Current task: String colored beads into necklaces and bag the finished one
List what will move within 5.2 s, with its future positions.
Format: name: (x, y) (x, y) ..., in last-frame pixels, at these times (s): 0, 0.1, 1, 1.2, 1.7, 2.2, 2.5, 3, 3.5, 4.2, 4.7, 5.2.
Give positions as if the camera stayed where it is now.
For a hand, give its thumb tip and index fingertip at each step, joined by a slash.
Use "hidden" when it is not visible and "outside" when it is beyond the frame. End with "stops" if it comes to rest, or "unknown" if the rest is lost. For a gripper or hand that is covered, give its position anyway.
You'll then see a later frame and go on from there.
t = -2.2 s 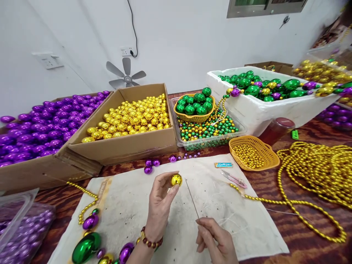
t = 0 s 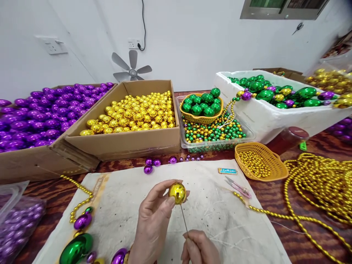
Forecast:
long beading needle: hidden hidden (186, 190) (183, 185) (198, 185) (199, 187) (200, 186) hidden hidden (197, 190) (210, 183) (212, 184)
large gold bead: (177, 194) (178, 193) (187, 200) (186, 199) (200, 198) (202, 200) (203, 199) hidden hidden (205, 208) (215, 205) (217, 206)
small green bead: hidden hidden hidden hidden hidden hidden hidden hidden (205, 145) (191, 168) (213, 194) (215, 195)
large purple bead: (148, 169) (148, 169) (148, 169) (148, 169) (148, 169) (148, 169) (148, 169) (148, 169) (148, 169) (148, 169) (191, 161) (187, 168)
left hand: (173, 195)/(175, 183) (174, 195)/(176, 183) (187, 204)/(185, 190) (188, 198)/(187, 190) (185, 168)/(187, 163) (184, 159)/(186, 157) (184, 164)/(185, 165) (216, 133)/(217, 134) (206, 142)/(210, 142) (191, 166)/(193, 163) (198, 165)/(202, 161) (202, 169)/(202, 162)

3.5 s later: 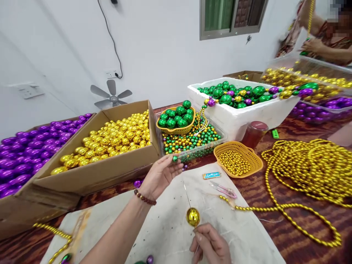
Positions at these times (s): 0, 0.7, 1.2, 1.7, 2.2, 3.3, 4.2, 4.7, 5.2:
long beading needle: hidden (177, 206) (192, 195) (194, 196) (177, 206) (170, 213) (164, 216) (166, 224) (166, 221)
large gold bead: hidden (185, 224) (199, 217) (201, 218) (187, 232) (182, 238) (175, 238) (171, 240) (170, 235)
small green bead: (175, 158) (165, 184) (196, 205) (197, 206) (183, 220) (177, 227) (170, 228) (168, 230) (167, 225)
large purple bead: (139, 193) (139, 193) (182, 173) (178, 182) (167, 191) (165, 197) (161, 196) (170, 212) (173, 214)
left hand: (174, 155)/(180, 154) (164, 183)/(167, 179) (179, 179)/(183, 173) (179, 183)/(179, 175) (157, 197)/(158, 184) (151, 204)/(150, 192) (140, 201)/(142, 191) (143, 217)/(145, 202) (146, 218)/(147, 203)

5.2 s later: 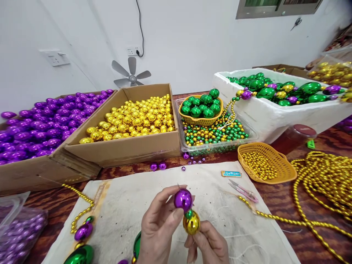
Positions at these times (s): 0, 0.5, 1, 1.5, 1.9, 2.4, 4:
long beading needle: (187, 209) (189, 200) (200, 197) (211, 194) (206, 196) (205, 196) (260, 203)
large gold bead: (191, 223) (195, 217) (208, 214) (221, 211) (219, 219) (216, 217) (191, 249)
small green bead: (189, 213) (192, 205) (205, 202) (217, 199) (213, 205) (210, 203) hidden
large purple bead: (183, 200) (189, 192) (200, 188) (209, 185) (203, 188) (201, 187) (214, 238)
small gold bead: hidden hidden hidden (210, 145) (198, 165) (201, 171) hidden
left hand: (179, 206)/(177, 190) (183, 194)/(187, 184) (210, 132)/(213, 132) (208, 141)/(211, 143) (195, 161)/(201, 163) (198, 168)/(200, 166) (229, 229)/(231, 232)
right hand: (195, 231)/(189, 241) (201, 226)/(197, 232) unknown

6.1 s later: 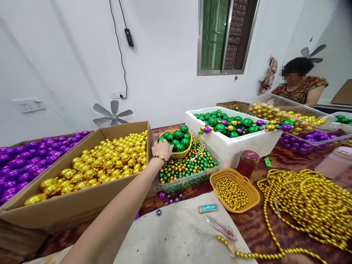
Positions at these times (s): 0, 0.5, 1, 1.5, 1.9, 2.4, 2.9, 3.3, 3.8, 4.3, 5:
long beading needle: hidden hidden (200, 243) (197, 244) (195, 246) (196, 252) (194, 261) (187, 261) (180, 249) (184, 235) (184, 247)
large green bead: hidden (169, 140) (174, 189) (174, 196) (174, 197) (175, 211) (177, 227) (174, 234) (179, 241) (193, 255) outside
small light purple bead: (159, 213) (159, 213) hidden hidden hidden hidden hidden hidden hidden (162, 212) (168, 216)
left hand: (173, 144)/(169, 144) (175, 142)/(168, 135) (166, 183)/(174, 181) (166, 190)/(174, 187) (165, 192)/(173, 186) (165, 206)/(175, 189) (167, 222)/(177, 203) (165, 221)/(175, 210) (177, 231)/(182, 223) (166, 216)/(167, 212) (166, 217)/(170, 215)

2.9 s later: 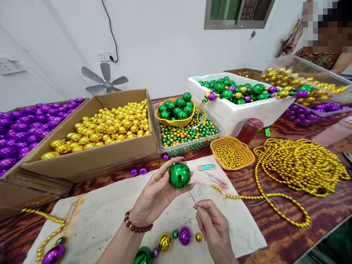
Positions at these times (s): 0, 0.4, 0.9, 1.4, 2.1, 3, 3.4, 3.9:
long beading needle: (193, 198) (187, 198) (181, 190) (184, 184) (184, 191) (187, 193) (187, 189) (193, 172)
large green bead: (179, 175) (176, 181) (180, 186) (191, 196) (194, 205) (191, 199) (195, 204) (193, 208)
small light purple bead: hidden hidden hidden (164, 169) (170, 171) (176, 178) (194, 199) (197, 204)
left hand: (171, 171)/(179, 158) (168, 171)/(176, 164) (179, 179)/(183, 174) (168, 171)/(168, 168) (168, 171)/(172, 169) (176, 173)/(179, 173) (180, 175)/(184, 178) (174, 182)/(179, 174)
right hand: (200, 207)/(194, 212) (194, 211)/(189, 215) (191, 211)/(185, 207) (199, 204)/(197, 212) (204, 213)/(203, 223) (203, 207)/(200, 216) (206, 194)/(202, 193) (195, 184)/(192, 191)

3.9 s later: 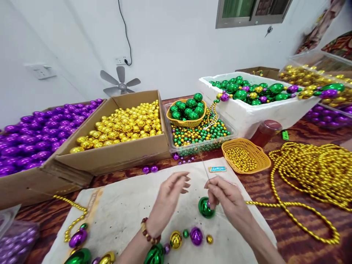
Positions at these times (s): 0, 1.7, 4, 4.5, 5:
long beading needle: (206, 172) (330, 97) hidden (183, 186) (186, 188)
small light purple bead: (209, 205) (217, 208) stops
large gold bead: hidden hidden (148, 128) (169, 160) (171, 159)
left hand: (188, 180)/(193, 173) (206, 199)/(211, 198) (148, 129)/(146, 122) (165, 158)/(170, 155) (168, 160)/(170, 155)
right hand: (209, 184)/(205, 191) (315, 108)/(304, 98) unknown

